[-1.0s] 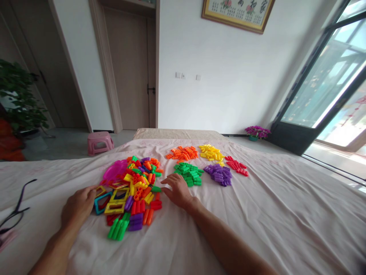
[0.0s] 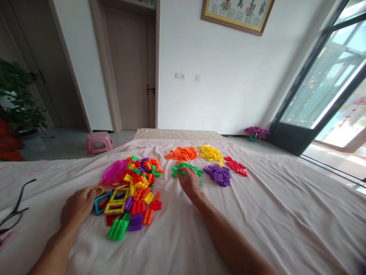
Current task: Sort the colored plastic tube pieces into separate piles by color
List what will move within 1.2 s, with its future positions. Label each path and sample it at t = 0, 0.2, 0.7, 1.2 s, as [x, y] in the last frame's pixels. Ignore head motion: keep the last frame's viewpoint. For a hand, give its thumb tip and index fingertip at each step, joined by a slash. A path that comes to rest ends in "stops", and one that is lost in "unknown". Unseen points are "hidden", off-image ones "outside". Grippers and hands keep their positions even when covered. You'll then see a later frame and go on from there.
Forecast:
small green tube piece: [181, 173] [192, 169] hidden hidden
right hand: [178, 173]/[178, 171] [189, 168]/[189, 166] [172, 180]/[170, 181] [153, 211]/[152, 204]

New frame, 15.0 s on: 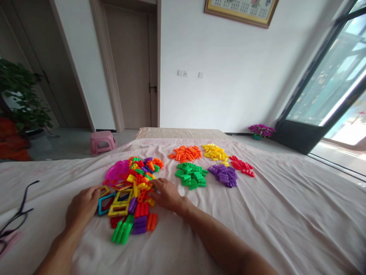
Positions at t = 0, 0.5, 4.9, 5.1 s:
left hand: [97, 189]/[101, 188] [97, 190]/[101, 188] [99, 187]/[103, 183] [118, 188]/[119, 181]
right hand: [149, 195]/[150, 183] [154, 195]/[151, 184] [191, 178]/[186, 173] [185, 191]/[178, 186]

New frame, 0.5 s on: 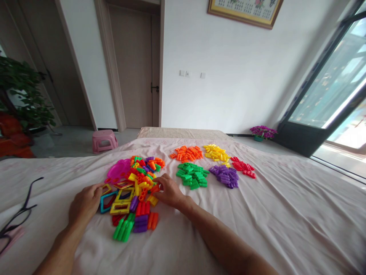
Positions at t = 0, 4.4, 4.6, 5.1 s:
orange double tube piece: [153, 221] [153, 221] [153, 221] [158, 209]
purple triple tube piece: [141, 223] [141, 223] [141, 223] [151, 214]
left hand: [99, 188]/[103, 186] [101, 185]/[105, 182] [120, 187]/[121, 180] [156, 214]/[156, 195]
right hand: [155, 194]/[152, 184] [192, 178]/[187, 173] [186, 191]/[179, 186] [184, 192]/[178, 192]

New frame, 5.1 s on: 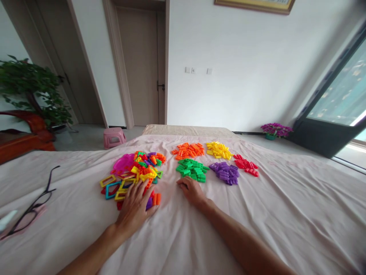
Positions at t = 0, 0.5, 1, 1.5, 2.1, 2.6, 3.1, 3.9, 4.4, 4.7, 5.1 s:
orange double tube piece: [156, 199] [165, 192] [165, 192] [165, 192] [171, 185] [184, 161] hidden hidden hidden hidden hidden
yellow tube piece: hidden [163, 175] [163, 175] [163, 175] [163, 175] [163, 175] [163, 175] [163, 175] [163, 175] [161, 175] [198, 154]
purple triple tube piece: [149, 203] [156, 196] stops
left hand: [154, 203]/[155, 187] [139, 181]/[139, 172] [118, 181]/[117, 177] stops
right hand: [182, 185]/[176, 185] [173, 190]/[170, 185] [169, 197]/[167, 187] [165, 199]/[166, 189] [174, 188]/[173, 186] [188, 164]/[187, 161] unknown

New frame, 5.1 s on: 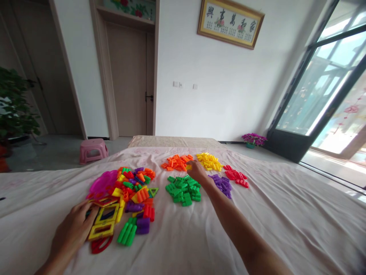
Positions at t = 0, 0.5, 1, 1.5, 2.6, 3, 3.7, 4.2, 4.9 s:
orange multi-tube piece: [142, 195] [142, 195] [142, 194] [159, 178] hidden hidden hidden hidden hidden
yellow tube piece: hidden hidden hidden [144, 192] [144, 192] [145, 193] [186, 164] hidden hidden
right hand: [191, 170]/[187, 163] [182, 169]/[178, 166] [143, 200]/[142, 189] [157, 182]/[157, 180] [144, 197]/[141, 187] [147, 199]/[146, 192] [189, 166]/[186, 164] [191, 165]/[188, 161] [152, 194]/[151, 187]

